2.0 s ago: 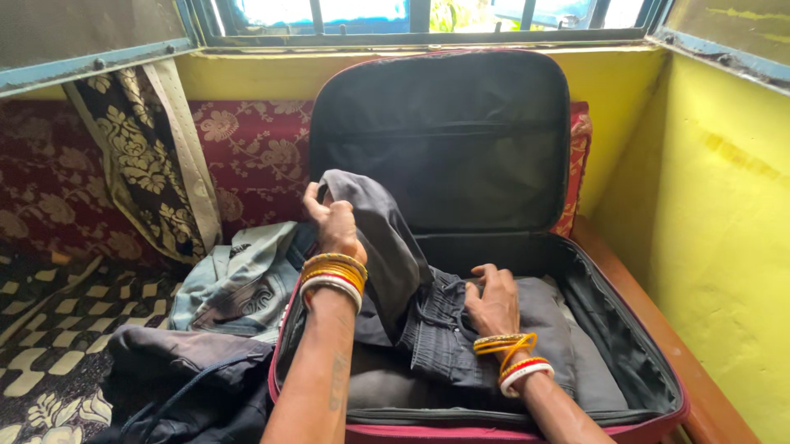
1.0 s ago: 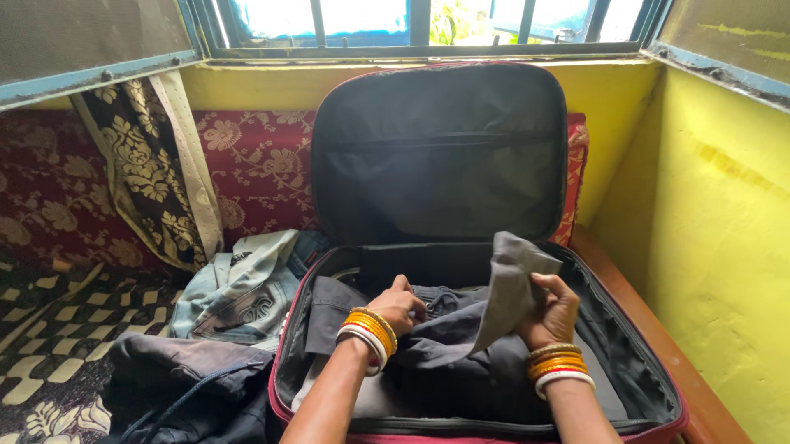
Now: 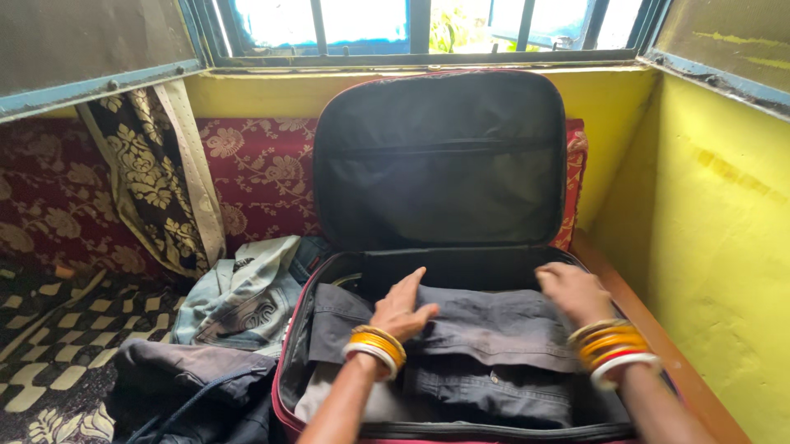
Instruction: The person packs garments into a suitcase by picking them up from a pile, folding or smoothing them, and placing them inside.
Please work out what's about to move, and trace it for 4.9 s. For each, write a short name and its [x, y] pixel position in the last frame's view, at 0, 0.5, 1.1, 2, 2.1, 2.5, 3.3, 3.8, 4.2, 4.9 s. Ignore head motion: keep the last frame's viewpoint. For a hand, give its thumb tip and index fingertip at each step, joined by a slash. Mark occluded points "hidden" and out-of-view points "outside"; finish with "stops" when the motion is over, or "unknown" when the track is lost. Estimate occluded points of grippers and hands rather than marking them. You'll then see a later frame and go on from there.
dark grey jogger pants: [463, 342] [453, 348] [447, 347] [454, 345] [455, 345] [485, 346] [478, 341] [472, 341] [502, 337] [512, 337]
left hand: [437, 308]/[422, 264] [423, 308]/[395, 307] [355, 325]/[303, 329] [363, 295]/[343, 316] [353, 284]/[346, 288] [456, 335]/[461, 335] [416, 303]/[400, 307] [413, 311]/[393, 297] [404, 290]/[418, 293] [412, 307]/[417, 297]
right hand: [548, 279]/[540, 276] [475, 322]/[481, 300] [474, 317]/[482, 298] [477, 319]/[485, 303] [478, 318]/[484, 303] [491, 325]/[496, 320] [518, 289]/[519, 272] [492, 297]/[500, 289] [430, 356]/[434, 295] [455, 342]/[445, 317]

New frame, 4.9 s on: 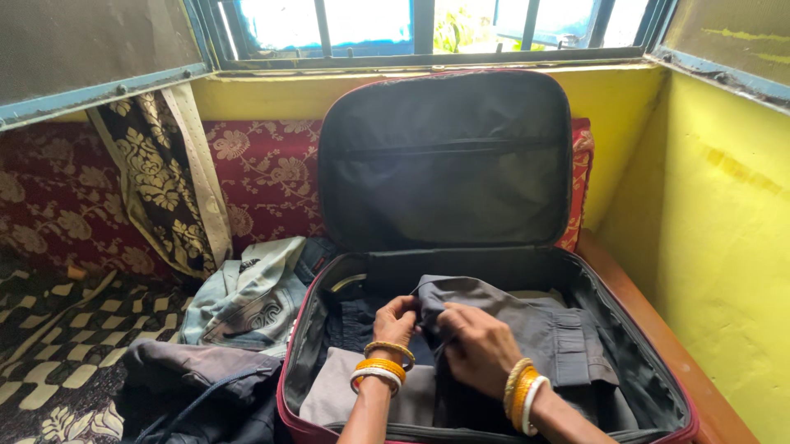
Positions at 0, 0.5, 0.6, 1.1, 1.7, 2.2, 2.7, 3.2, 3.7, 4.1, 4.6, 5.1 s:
dark grey jogger pants: [512, 339] [490, 335] [486, 329] [492, 322] [479, 314] [463, 338] [465, 335] [458, 315] [452, 314] [444, 322] [425, 317] [436, 327]
left hand: [413, 309]/[417, 299] [417, 315]/[418, 313] [407, 297]/[408, 295] [432, 298]/[419, 304] [411, 303]/[408, 303] [376, 290]/[394, 282] [399, 290]/[396, 273] [392, 295]/[384, 295] [381, 290]/[382, 290] [393, 294]/[383, 282] [392, 297]/[370, 299] [365, 302]/[339, 319]
right hand: [454, 345]/[444, 319] [505, 309]/[491, 292] [506, 301]/[488, 282] [513, 255]/[495, 247] [507, 233]/[486, 229] [451, 278]/[438, 279] [469, 301]/[475, 276] [471, 218]/[470, 206] [425, 216]/[415, 199] [431, 259]/[433, 227] [442, 320]/[444, 268] [496, 276]/[516, 241]

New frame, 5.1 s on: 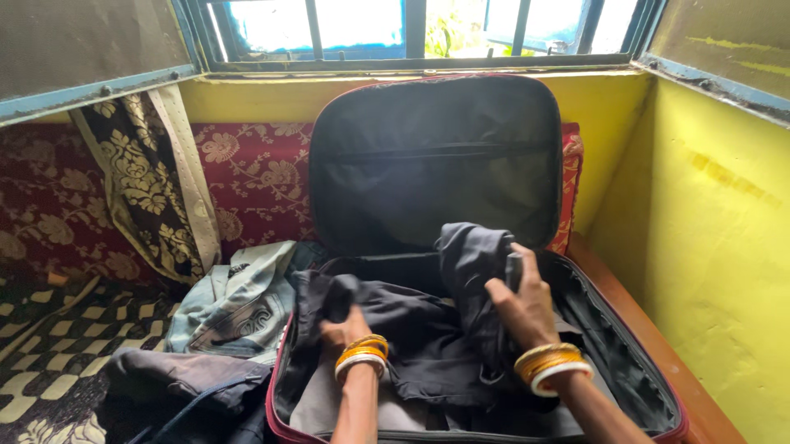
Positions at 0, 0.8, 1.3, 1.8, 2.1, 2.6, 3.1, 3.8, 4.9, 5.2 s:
dark grey jogger pants: [432, 331] [443, 323] [458, 343] [462, 343] [453, 344] [464, 344] [465, 346] [462, 350] [464, 346] [470, 343]
left hand: [360, 305]/[334, 321] [416, 301]/[417, 275] [438, 347]/[438, 344] [418, 331]/[391, 306] [377, 313]/[368, 296] [389, 308]/[391, 314] [432, 335]/[415, 335] [433, 334]/[402, 314] [412, 331]/[381, 329] [449, 321]/[421, 296]
right hand: [493, 280]/[513, 243] [426, 364]/[425, 329] [511, 278]/[489, 284] [548, 267]/[499, 275] [476, 327]/[472, 301] [534, 298]/[522, 274] [565, 278]/[562, 272] [494, 320]/[508, 304] [520, 309]/[543, 305] [533, 296]/[535, 277]

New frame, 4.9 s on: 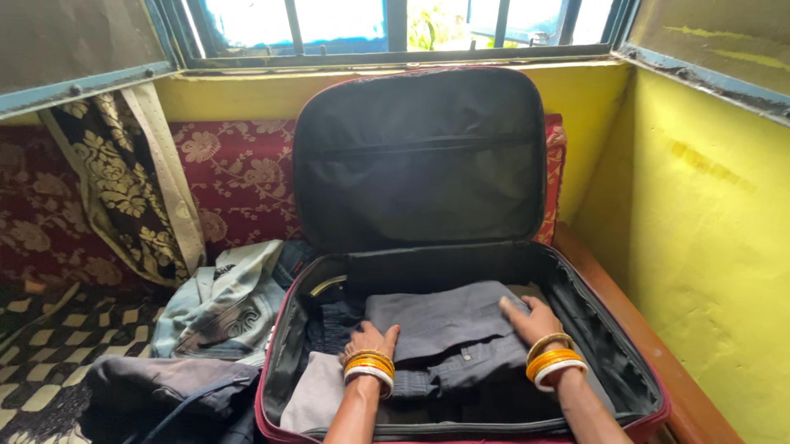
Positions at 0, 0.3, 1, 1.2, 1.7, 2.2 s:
left hand: [398, 328]/[367, 328] [434, 317]/[406, 293] [438, 318]/[434, 283] [437, 305]/[438, 303] [430, 248]/[430, 240] [487, 292]/[478, 264]
right hand: [505, 302]/[528, 297] [517, 288]/[518, 270] [500, 274]/[475, 284] [512, 276]/[500, 288] [525, 284]/[524, 277] [524, 279]/[511, 270]

